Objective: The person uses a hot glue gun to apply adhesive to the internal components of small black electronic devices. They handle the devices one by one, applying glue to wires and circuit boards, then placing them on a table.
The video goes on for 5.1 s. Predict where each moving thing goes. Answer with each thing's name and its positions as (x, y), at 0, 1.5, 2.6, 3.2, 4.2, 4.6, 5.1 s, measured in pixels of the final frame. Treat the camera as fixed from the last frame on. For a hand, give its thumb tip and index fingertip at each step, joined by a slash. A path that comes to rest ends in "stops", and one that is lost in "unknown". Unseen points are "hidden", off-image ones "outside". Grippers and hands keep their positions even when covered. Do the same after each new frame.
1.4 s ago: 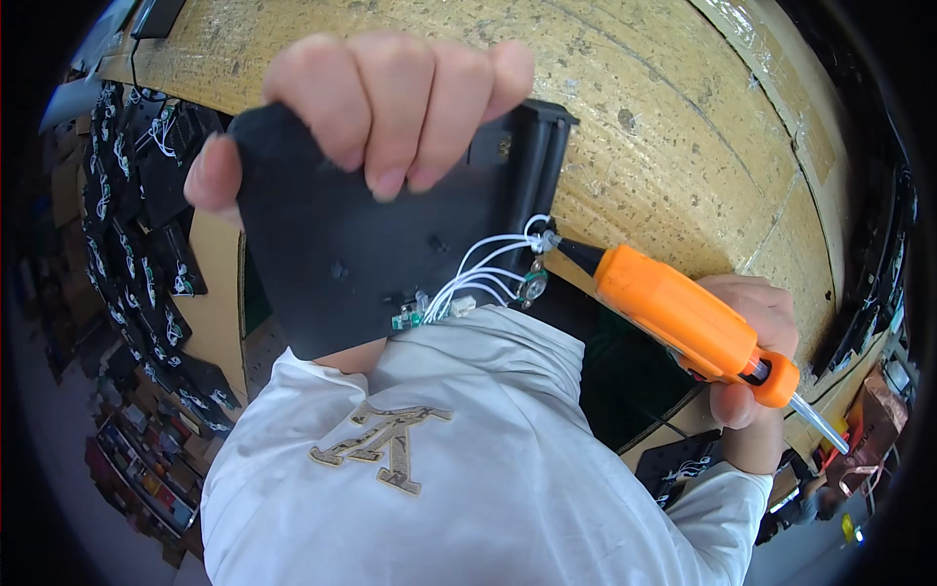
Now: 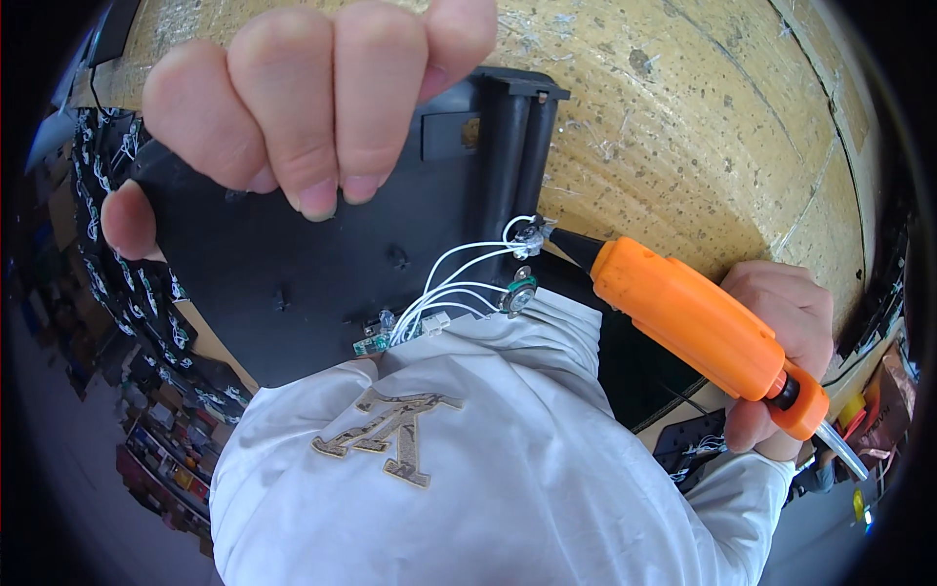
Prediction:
orange hot glue gun: (700, 325) (722, 330) (733, 289) (815, 226) (799, 166) stops
black plastic panel with wires: (344, 227) (350, 259) (395, 353) (94, 324) (68, 407) (154, 532) (136, 382)
left hand: (120, 255)/(224, 196) (153, 82)/(245, 117) (220, 123)/(380, 160) (73, 361)/(88, 352) (68, 475)/(68, 446) (206, 564)/(159, 529) (118, 399)/(132, 407)
right hand: (699, 484)/(726, 341) (753, 466)/(735, 329) (769, 349)/(745, 313) (872, 241)/(799, 247) (835, 263)/(878, 192) (142, 423)/(97, 409) unknown

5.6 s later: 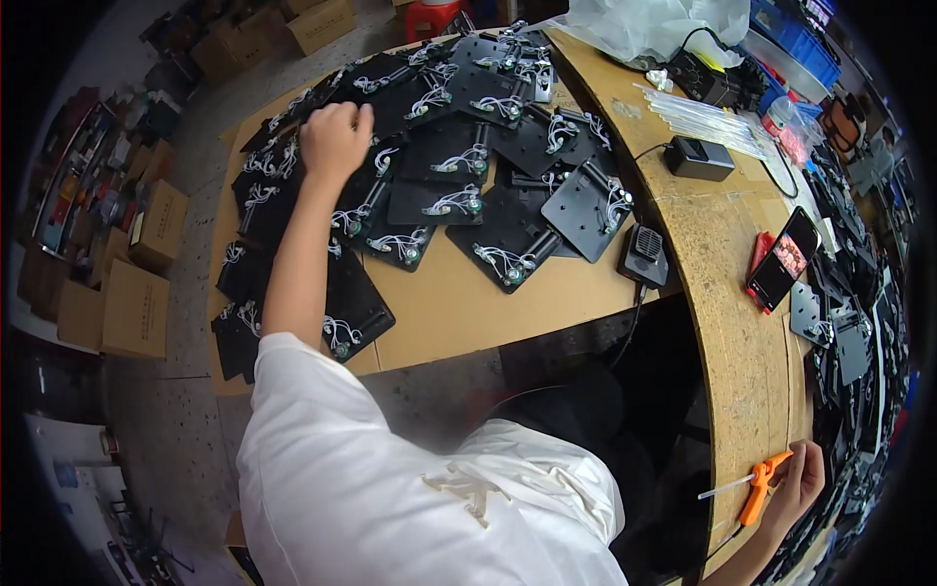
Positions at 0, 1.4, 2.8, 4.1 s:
left hand: (381, 111)/(357, 127) (442, 263)/(415, 259) (405, 235)/(396, 235) (652, 417)/(652, 399)
right hand: (803, 443)/(793, 447) (668, 502)/(685, 481) (739, 508)/(747, 512) (753, 502)/(772, 488)

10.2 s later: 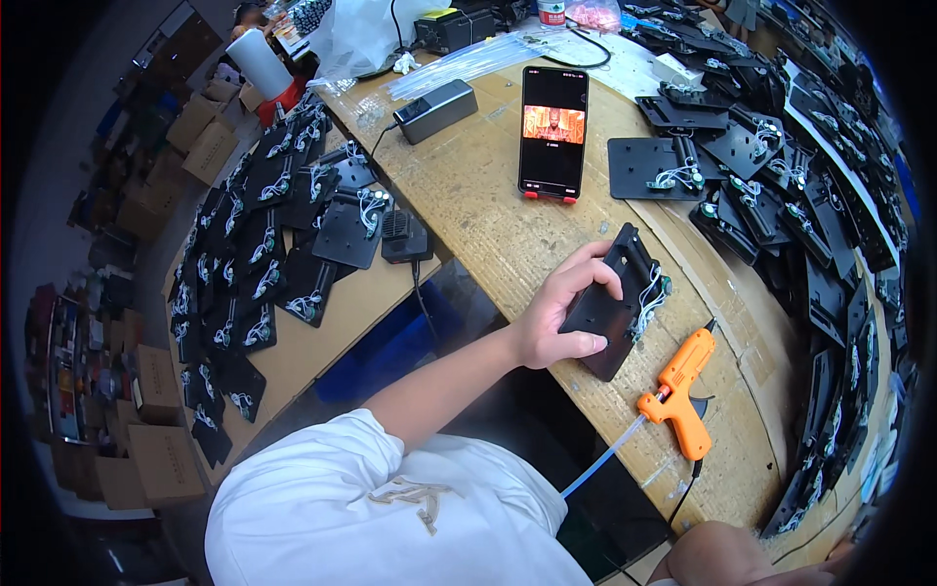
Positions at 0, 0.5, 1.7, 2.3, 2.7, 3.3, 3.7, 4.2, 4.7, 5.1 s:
orange hot glue gun: (679, 387) (679, 387) (716, 380) (682, 394) (665, 408) (664, 411) (745, 386) (765, 380) (723, 397) (698, 393)
black plastic panel with wires: (615, 302) (615, 300) (625, 294) (624, 296) (625, 295) (626, 290) (631, 294) (639, 298) (647, 284) (637, 285)
left hand: (596, 348)/(614, 295) (597, 345)/(615, 292) (608, 327)/(629, 297) (608, 327)/(634, 281) (608, 326)/(634, 278) (608, 325)/(632, 280) (614, 308)/(632, 277) (600, 288)/(625, 263) (627, 260)/(628, 233) (612, 249)/(619, 226)

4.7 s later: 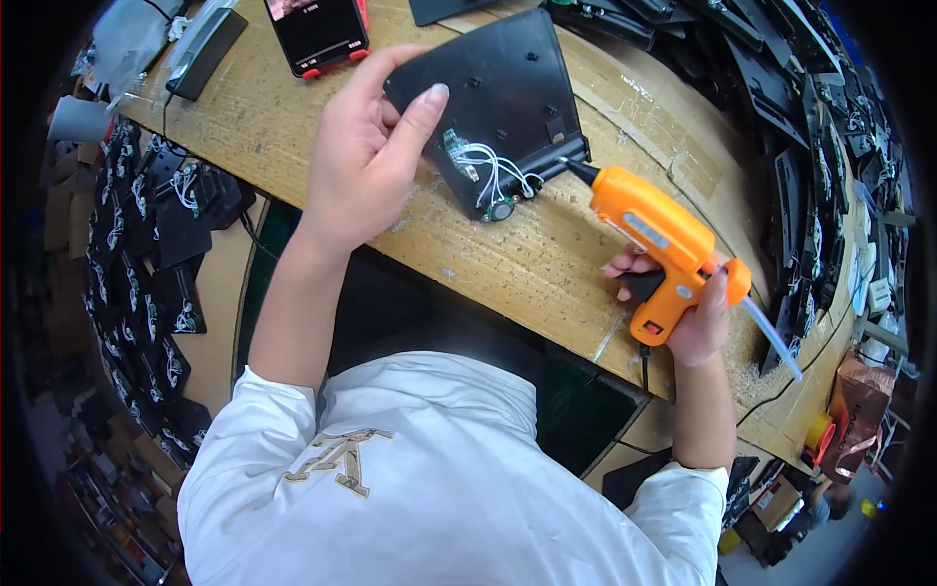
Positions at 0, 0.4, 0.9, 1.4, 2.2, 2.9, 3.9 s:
orange hot glue gun: (663, 242) (629, 251) (628, 262) (611, 276) (610, 269) stops
right hand: (730, 277)/(640, 252) (682, 295)/(616, 262) (653, 327)/(625, 284) (591, 361)/(620, 292) (587, 347)/(626, 300) (587, 342)/(632, 304) (589, 343)/(640, 312)

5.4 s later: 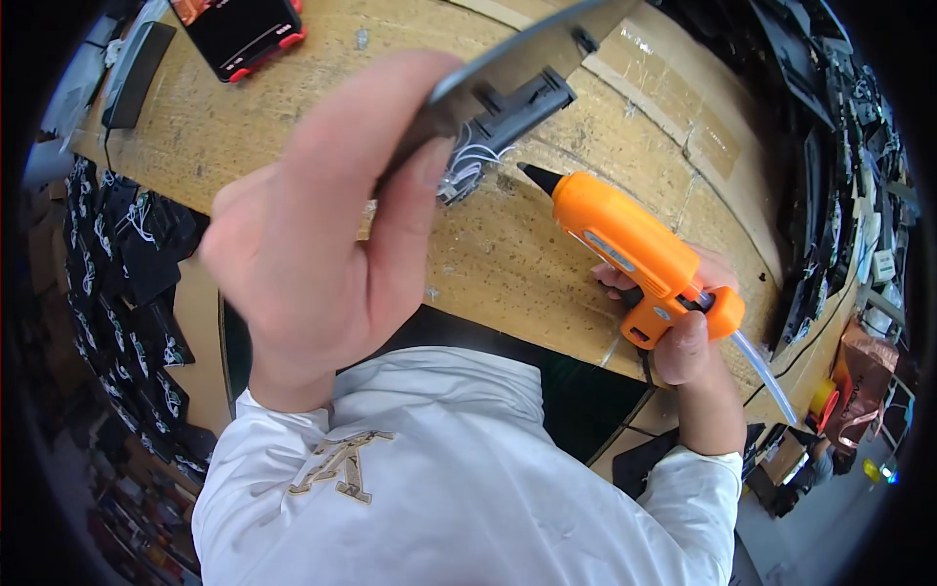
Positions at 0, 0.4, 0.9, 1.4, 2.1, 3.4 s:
orange hot glue gun: (638, 252) (629, 236) (618, 241) (611, 248) (605, 257) (705, 192)
black plastic panel with wires: (505, 91) (440, 135) (455, 141) (456, 138) (485, 96) (86, 292)
left hand: (415, 138)/(397, 45) (371, 104)/(300, 21) (395, 129)/(344, 42) (398, 122)/(362, 38) (417, 104)/(397, 33) (72, 317)/(65, 311)
right hand: (693, 323)/(622, 259) (684, 298)/(615, 253) (626, 322)/(624, 268) (600, 338)/(625, 282) (588, 344)/(633, 301) (757, 223)/(688, 195)

